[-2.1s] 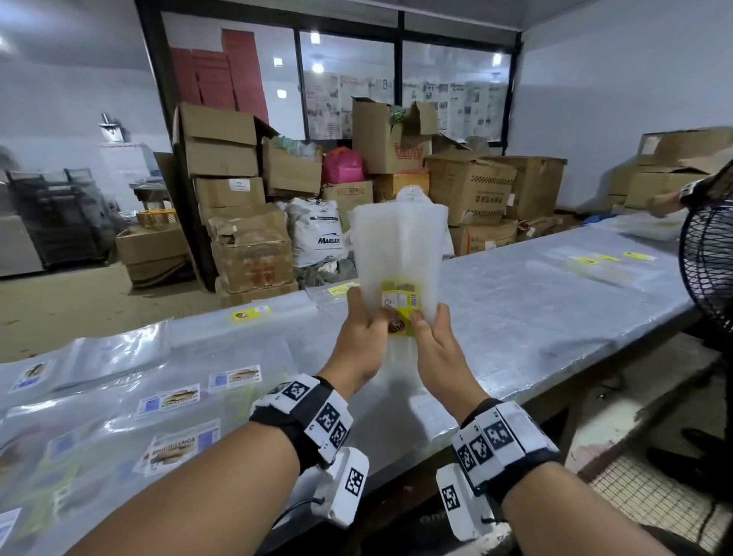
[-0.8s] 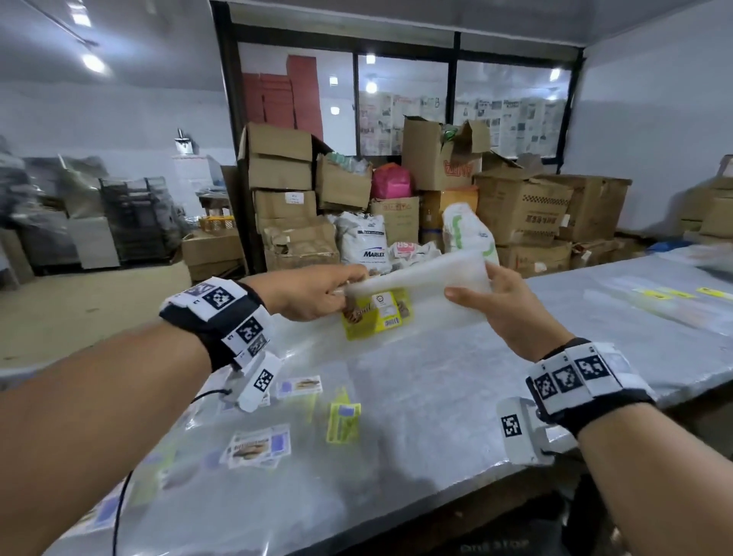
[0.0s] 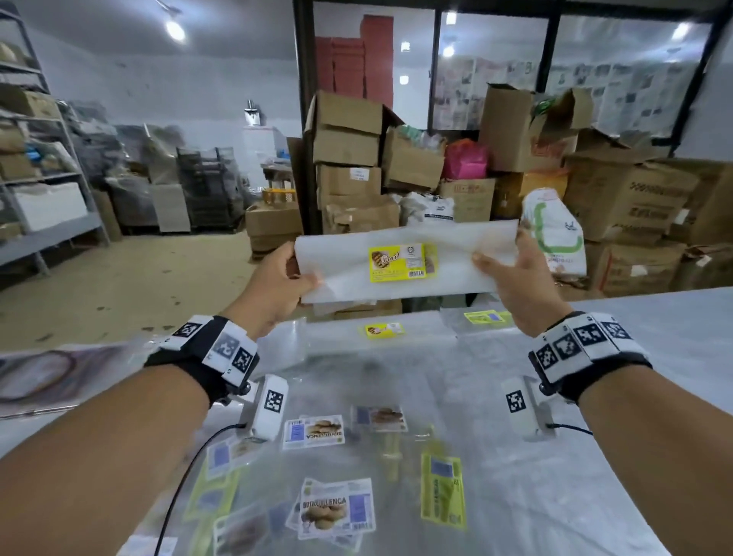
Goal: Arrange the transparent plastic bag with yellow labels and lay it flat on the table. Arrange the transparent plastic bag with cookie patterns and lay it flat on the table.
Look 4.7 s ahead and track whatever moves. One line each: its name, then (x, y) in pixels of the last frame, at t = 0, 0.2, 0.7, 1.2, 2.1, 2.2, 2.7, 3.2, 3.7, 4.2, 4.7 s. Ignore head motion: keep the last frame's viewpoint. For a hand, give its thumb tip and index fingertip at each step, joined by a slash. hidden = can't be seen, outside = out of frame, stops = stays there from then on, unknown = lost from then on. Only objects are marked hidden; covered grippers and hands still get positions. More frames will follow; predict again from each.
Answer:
stack of clear plastic bags with yellow labels: (405, 263) (393, 276) (384, 317) (383, 331) stops
bunch of clear plastic bags with cookie labels: (329, 481) (329, 481) (329, 481) (329, 481) (329, 481) (329, 481) (329, 481) (329, 481) (329, 481) (339, 487) (346, 495)
left hand: (319, 280)/(316, 251) (320, 290)/(320, 267) (321, 328)/(319, 297) (340, 321)/(331, 297) (335, 353)/(334, 331) (338, 354)/(338, 323) (342, 352)/(340, 325) (336, 385)/(323, 370) (316, 546)/(295, 496) outside/(320, 514) outside/(300, 537)
right hand: (476, 254)/(488, 236) (459, 262)/(466, 257) (443, 308)/(445, 280) (423, 309)/(425, 291) (431, 345)/(421, 328) (432, 344)/(423, 329) (430, 346)/(423, 327) (388, 370)/(401, 365) (370, 497)/(413, 489) (359, 522)/(393, 500) (398, 505)/(405, 503)

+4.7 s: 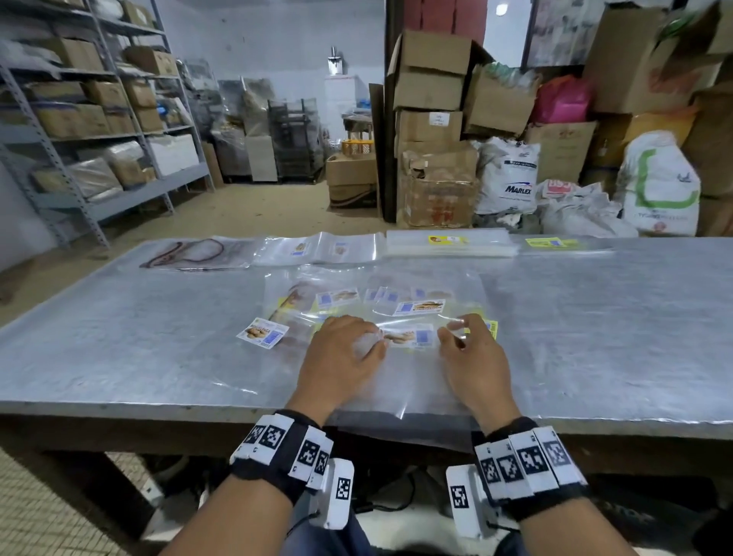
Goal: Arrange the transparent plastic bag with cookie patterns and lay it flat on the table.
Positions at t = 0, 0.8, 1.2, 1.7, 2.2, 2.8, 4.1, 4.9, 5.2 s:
bunch of clear plastic bags with cookie labels: (408, 342) (403, 343) (402, 347) (406, 343) (407, 339) (404, 339) (413, 346) (451, 358) (447, 361)
clear plastic bag with a cookie label: hidden hidden hidden hidden hidden hidden hidden (395, 367) (380, 357)
left hand: (384, 341)/(379, 335) (369, 330)/(356, 302) (380, 329)/(365, 318) (388, 323)/(379, 306) (392, 317)/(390, 311) (376, 317)/(368, 277) (379, 312)/(377, 271) (378, 335)/(357, 333) (370, 318)/(362, 313)
right hand: (445, 328)/(451, 328) (449, 333)/(455, 326) (447, 332)/(452, 327) (446, 330)/(452, 328) (448, 329)/(453, 327) (458, 309)/(453, 315) (454, 299)/(461, 278) (508, 310)/(507, 301) (508, 311)/(507, 301)

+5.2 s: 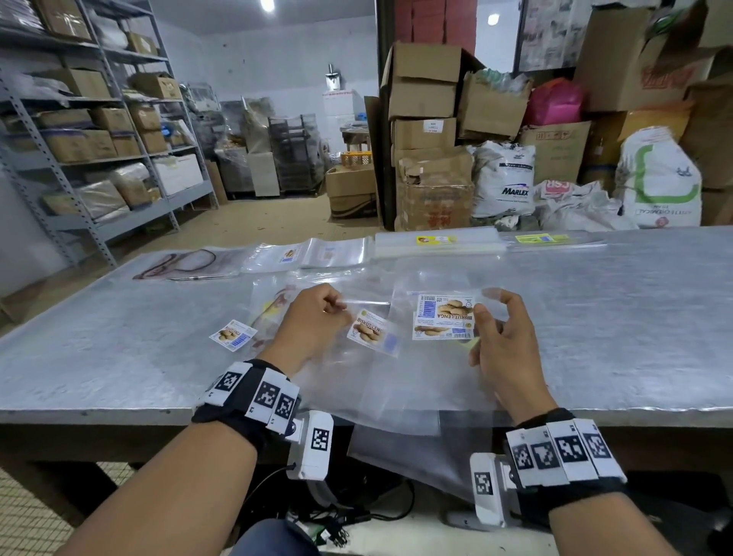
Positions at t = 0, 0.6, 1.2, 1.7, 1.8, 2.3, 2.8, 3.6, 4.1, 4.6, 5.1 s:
bunch of clear plastic bags with cookie labels: (438, 361) (437, 361) (440, 371) (440, 373) (436, 369) (449, 337) (435, 360) (454, 303) (485, 298) (498, 306) (509, 308)
clear plastic bag with a cookie label: (361, 355) (341, 307) (429, 353) (423, 355) (422, 341) (450, 320) hidden hidden hidden hidden hidden
left hand: (350, 316)/(341, 311) (318, 252)/(307, 223) (401, 313)/(401, 276) (399, 312)/(393, 262) (400, 293)/(392, 243) (431, 274)/(422, 220) (408, 313)/(394, 280) (437, 262)/(453, 235) (443, 265)/(478, 263) (453, 271)/(481, 269) (430, 279)/(433, 268)
right hand: (485, 303)/(484, 293) (486, 302)/(485, 295) (475, 304)/(476, 302) (483, 300)/(481, 301) (482, 300)/(475, 303) (476, 299)/(477, 296) (496, 301)/(485, 294) (549, 261)/(565, 249) (573, 302)/(601, 271) (569, 325)/(575, 300) (582, 322)/(594, 319)

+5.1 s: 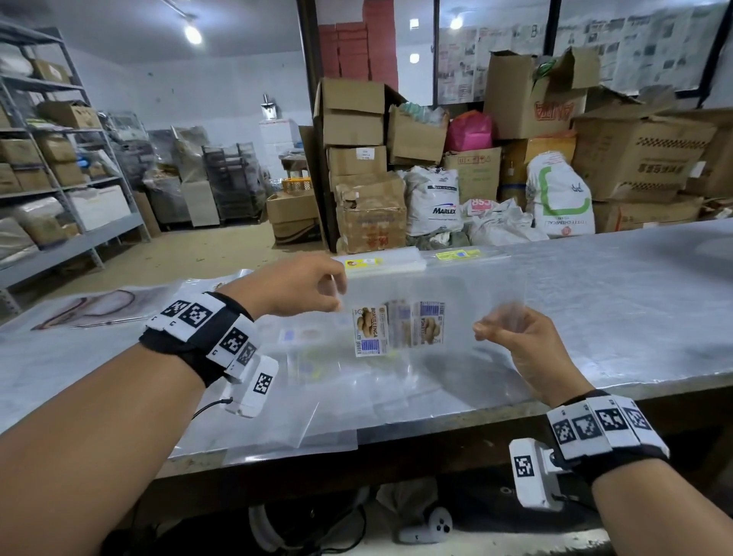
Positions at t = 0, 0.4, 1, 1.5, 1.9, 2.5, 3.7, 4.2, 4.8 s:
bunch of clear plastic bags with cookie labels: (415, 324) (409, 328) (408, 328) (403, 321) (405, 318) (426, 318) (410, 315) (437, 316) (428, 326)
left hand: (342, 304)/(344, 294) (303, 320)/(300, 305) (293, 356)/(299, 350) (244, 225)/(256, 218) (331, 219)/(341, 217) (393, 281)/(393, 285) (415, 271)/(418, 259) (406, 280)/(410, 266) (395, 283)/(405, 278)
right hand: (477, 330)/(487, 326) (475, 327)/(482, 319) (468, 320)/(479, 318) (457, 315)/(462, 302) (455, 315)/(460, 301) (457, 323)/(462, 307) (462, 275)/(467, 235) (493, 276)/(497, 273) (480, 315)/(479, 302)

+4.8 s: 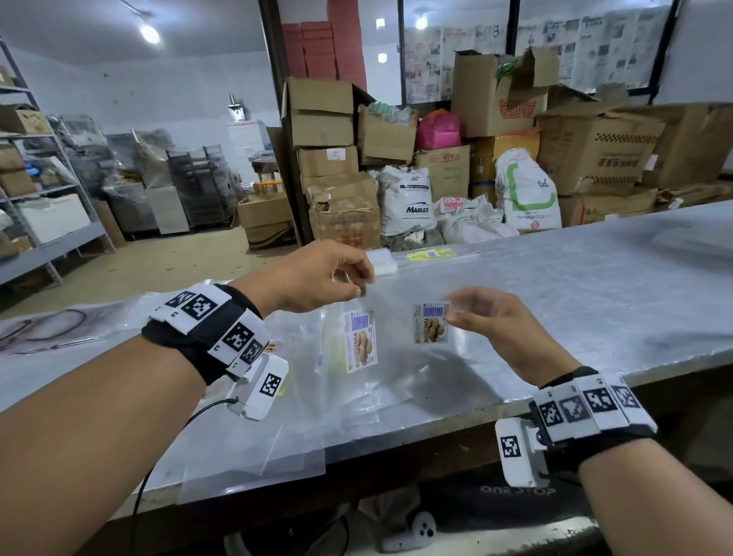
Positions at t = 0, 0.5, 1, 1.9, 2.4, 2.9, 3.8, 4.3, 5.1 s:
bunch of clear plastic bags with cookie labels: (395, 332) (405, 322) (458, 321) (445, 314) (433, 312) (408, 321) (396, 326) (401, 324) (432, 318)
left hand: (359, 290)/(369, 285) (374, 272)/(386, 265) (417, 306)/(413, 288) (357, 310)/(354, 305) (339, 301)/(356, 290) (308, 302)/(334, 294) (323, 321)/(318, 310) (322, 332)/(315, 323) (363, 306)/(352, 288)
right hand: (448, 318)/(446, 305) (456, 308)/(467, 302) (517, 292)/(526, 284) (521, 293)/(531, 285) (506, 295)/(508, 282) (471, 301)/(481, 291) (463, 308)/(470, 295) (468, 311)/(470, 304) (502, 297)/(506, 279)

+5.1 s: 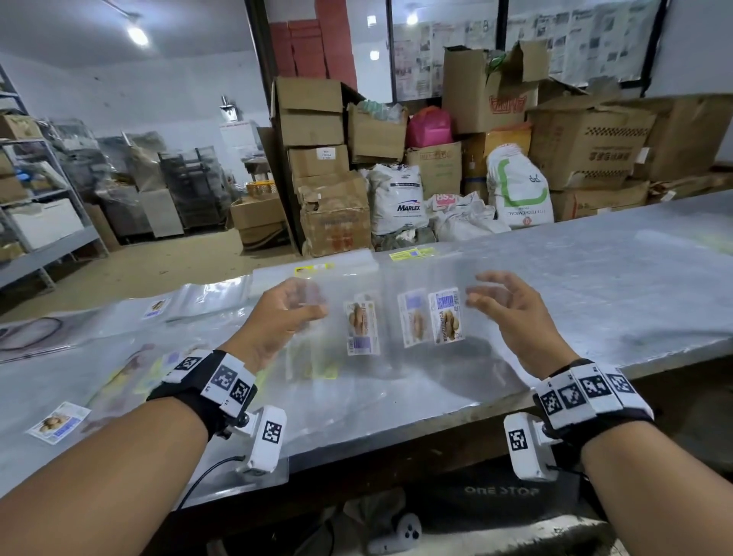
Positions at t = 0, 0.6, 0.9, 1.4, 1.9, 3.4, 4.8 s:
bunch of clear plastic bags with cookie labels: (401, 320) (412, 311) (420, 310) (438, 306) (442, 311) (303, 333) (291, 341)
left hand: (330, 310)/(320, 291) (335, 304)/(331, 285) (350, 307)/(343, 296) (370, 299)/(363, 284) (361, 298)/(360, 284) (198, 344)/(206, 334) (256, 329)/(257, 325)
right hand: (472, 297)/(476, 279) (485, 284)/(488, 272) (484, 293)/(487, 285) (513, 292)/(512, 283) (518, 292)/(514, 282) (383, 290)/(378, 282) (312, 293)/(308, 298)

